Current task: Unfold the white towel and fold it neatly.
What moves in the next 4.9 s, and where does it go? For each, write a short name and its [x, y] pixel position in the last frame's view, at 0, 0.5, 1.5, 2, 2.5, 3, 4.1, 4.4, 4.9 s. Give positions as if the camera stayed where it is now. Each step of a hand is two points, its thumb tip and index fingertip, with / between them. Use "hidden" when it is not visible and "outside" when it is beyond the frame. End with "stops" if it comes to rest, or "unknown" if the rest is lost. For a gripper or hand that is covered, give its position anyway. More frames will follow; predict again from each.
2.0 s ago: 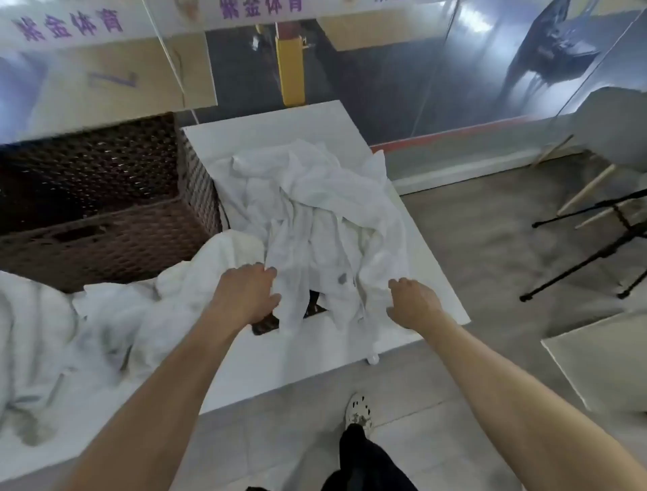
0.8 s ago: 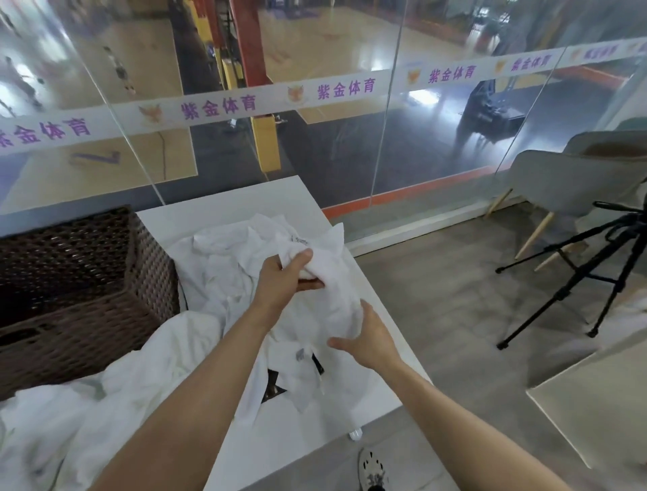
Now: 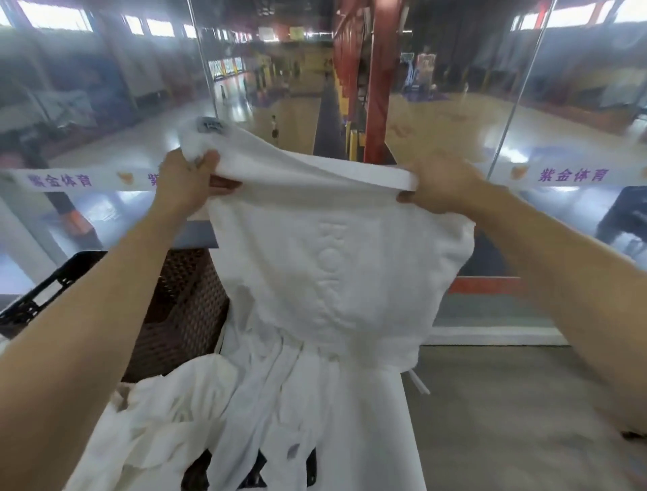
white towel with embossed lettering: [334, 258] [333, 330] [319, 238] [302, 406] [291, 467] [311, 397] [314, 389] [314, 385] [316, 302]
left hand: [215, 154]/[217, 158] [245, 310]/[242, 301] [219, 227]/[212, 225] [174, 449]/[163, 460] [141, 487]/outside [229, 303]/[222, 304] [207, 429]/[211, 393] [201, 415]/[210, 401] [205, 251]/[197, 258]
right hand: [398, 198]/[397, 176] [386, 327]/[391, 316] [435, 263]/[431, 234] [437, 490]/outside outside [417, 359]/[422, 364] outside/[422, 464] [399, 477]/[394, 461] [456, 309]/[457, 306]

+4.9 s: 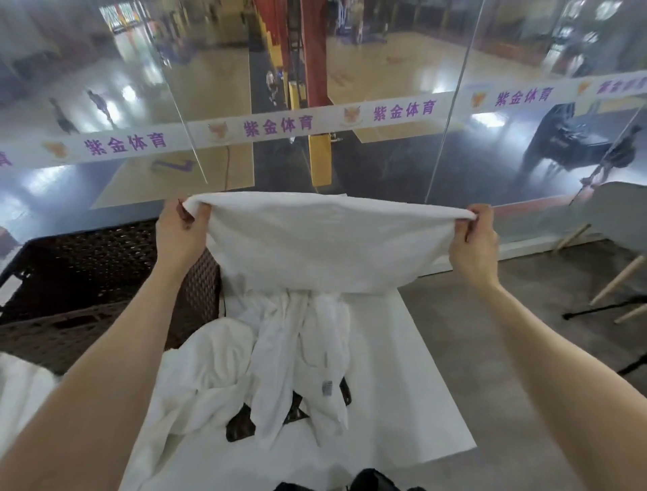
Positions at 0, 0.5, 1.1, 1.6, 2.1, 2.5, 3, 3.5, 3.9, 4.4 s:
white towel with embossed lettering: [329, 241] [324, 288] [333, 349] [332, 354] [330, 355] [331, 344] [336, 381] [337, 384] [334, 388] [335, 301]
left hand: [205, 204]/[196, 214] [200, 169]/[194, 172] [283, 377]/[260, 340] [262, 304]/[263, 293] [268, 291]/[267, 284] [256, 282]/[256, 281] [239, 401]/[246, 392] [273, 388]/[265, 389] [266, 367]/[270, 355] [248, 322]/[246, 313]
right hand: [468, 220]/[467, 217] [462, 190]/[461, 188] [387, 383]/[389, 352] [388, 312]/[384, 300] [393, 290]/[392, 287] [414, 292]/[411, 288] [443, 401]/[438, 394] [413, 370]/[418, 374] [395, 360]/[389, 354] [417, 299]/[416, 295]

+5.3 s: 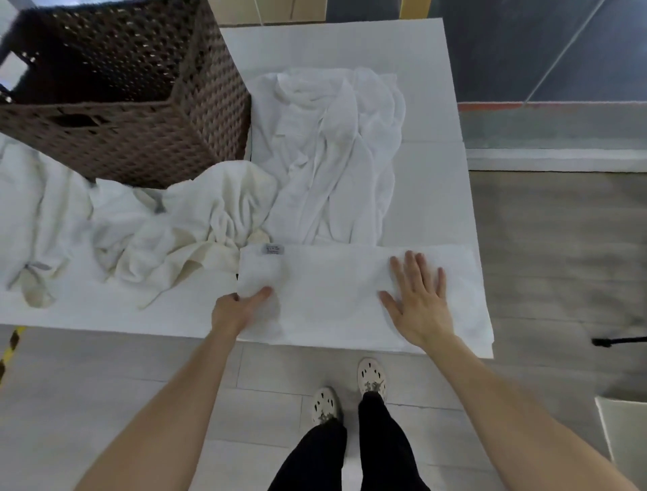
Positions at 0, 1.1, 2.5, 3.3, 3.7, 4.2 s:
white towel with embossed lettering: [359, 299] [429, 298] [488, 239] [430, 264] [430, 253] [432, 242]
left hand: [273, 285]/[254, 302] [385, 280]/[369, 267] [425, 193]/[431, 197] [402, 231]/[391, 234] [406, 222]/[398, 221] [404, 205]/[400, 197]
right hand: [385, 293]/[400, 259] [453, 298]/[462, 297] [534, 213]/[527, 204] [470, 246]/[471, 261] [467, 230]/[463, 230] [470, 225]/[469, 223]

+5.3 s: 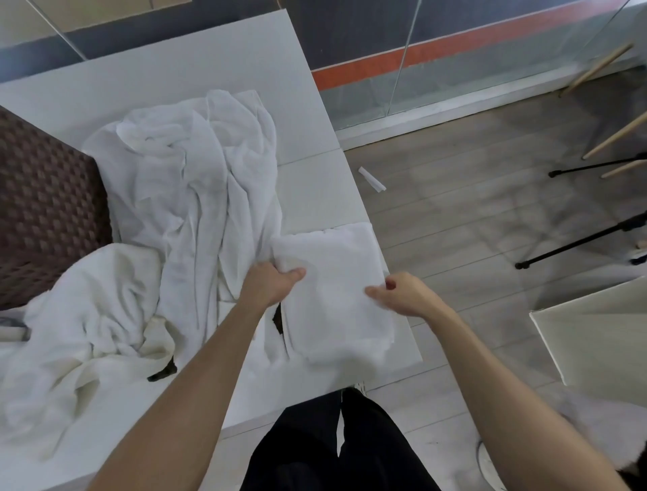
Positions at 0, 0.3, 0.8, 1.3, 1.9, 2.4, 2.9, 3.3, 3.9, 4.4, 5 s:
white towel with embossed lettering: [332, 294] [331, 294] [341, 320] [345, 317] [351, 307] [351, 302] stops
white towel with small gray label: [212, 213] [212, 213] [212, 213] [212, 213] [212, 213] [207, 220] [21, 152] [20, 82] [125, 43] hidden [185, 252]
left hand: [303, 269]/[280, 277] [293, 292]/[283, 295] [306, 337]/[290, 324] [324, 359]/[316, 278] [235, 342]/[249, 288] [168, 264]/[165, 252] outside outside outside unknown
right hand: [367, 288]/[392, 300] [366, 304]/[385, 311] [366, 316]/[396, 328] [338, 328]/[347, 288] [350, 317]/[356, 277] [221, 354]/[256, 271] outside outside outside unknown

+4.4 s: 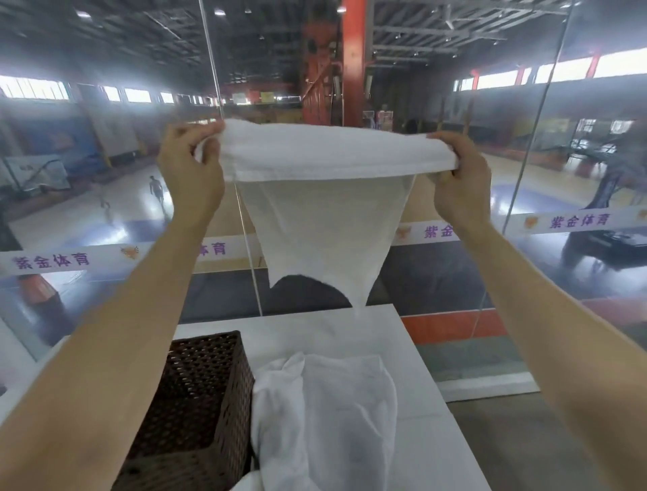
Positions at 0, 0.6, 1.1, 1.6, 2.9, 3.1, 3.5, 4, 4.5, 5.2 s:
white towel with small gray label: [329, 197] outside outside [345, 460] [349, 432] [354, 389] [361, 361] [375, 320] [382, 398] [382, 454]
left hand: [213, 144]/[222, 126] outside outside [260, 390]/[258, 361] [253, 447]/[258, 442] [254, 371]/[256, 368] [252, 293]/[245, 281] [277, 273]/[277, 268] [283, 397]/[281, 393] [289, 447]/[286, 453]
right hand: [433, 170]/[431, 140] outside outside [432, 398]/[443, 383] [450, 436]/[458, 446] [455, 351]/[463, 351] [459, 299]/[456, 288] [472, 268]/[465, 270] [485, 410]/[482, 404] [481, 456]/[479, 459]

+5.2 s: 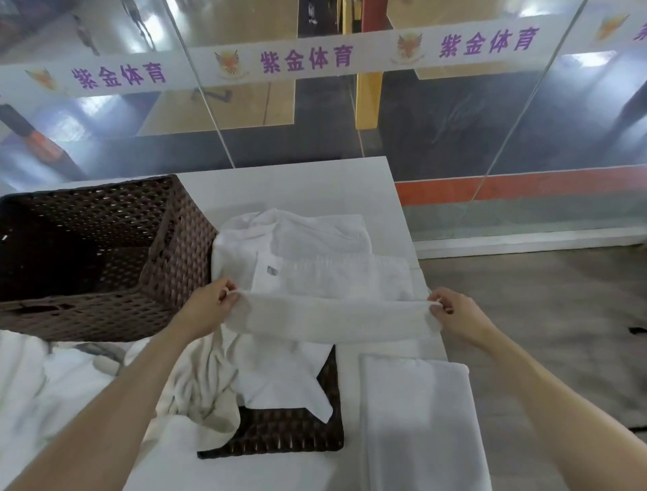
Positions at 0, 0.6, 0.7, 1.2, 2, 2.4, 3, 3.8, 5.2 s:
white towel with small gray label: [334, 302] [332, 293] [332, 294] [333, 293] [349, 285] [352, 291] [349, 285] [346, 288] [389, 281]
left hand: [237, 293]/[234, 298] [267, 263]/[251, 260] [270, 270]/[242, 275] [267, 282]/[250, 287] [281, 291]/[265, 277] [304, 262]/[303, 259] [328, 266]/[325, 249] [297, 289]/[260, 291] [378, 276]/[362, 283]
right hand: [436, 307]/[433, 310] [403, 260]/[417, 260] [403, 269]/[419, 263] [404, 300]/[414, 309] [421, 296]/[443, 291] [414, 269]/[412, 260] [369, 262]/[375, 241] [364, 272]/[371, 249] [420, 284]/[440, 274]

